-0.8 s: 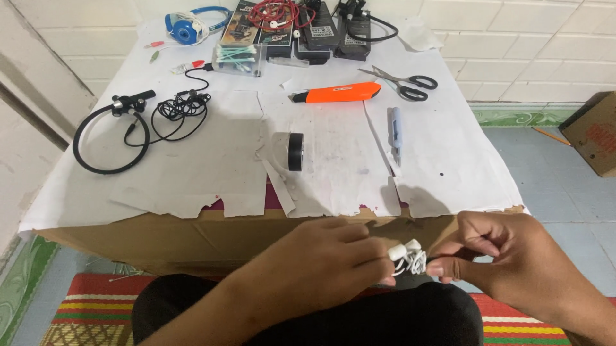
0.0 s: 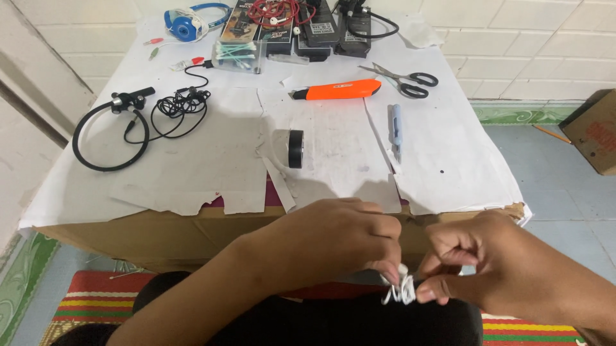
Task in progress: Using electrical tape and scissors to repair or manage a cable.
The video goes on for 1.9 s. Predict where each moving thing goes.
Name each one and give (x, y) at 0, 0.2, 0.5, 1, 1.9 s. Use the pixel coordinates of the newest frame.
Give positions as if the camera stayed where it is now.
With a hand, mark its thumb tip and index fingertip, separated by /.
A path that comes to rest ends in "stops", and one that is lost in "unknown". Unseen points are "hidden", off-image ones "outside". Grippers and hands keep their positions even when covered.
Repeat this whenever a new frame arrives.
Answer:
bundled white earphones: (401, 286) (396, 288) (404, 273) (404, 271) (410, 270)
left hand: (390, 281)/(384, 272) (389, 274)/(383, 272) (384, 266)/(378, 267) (385, 271)/(390, 261) (397, 268)/(415, 257)
right hand: (425, 298)/(439, 295) (420, 301)/(451, 294) (425, 285)/(442, 281) (424, 285)/(434, 281) (434, 279)/(466, 260)

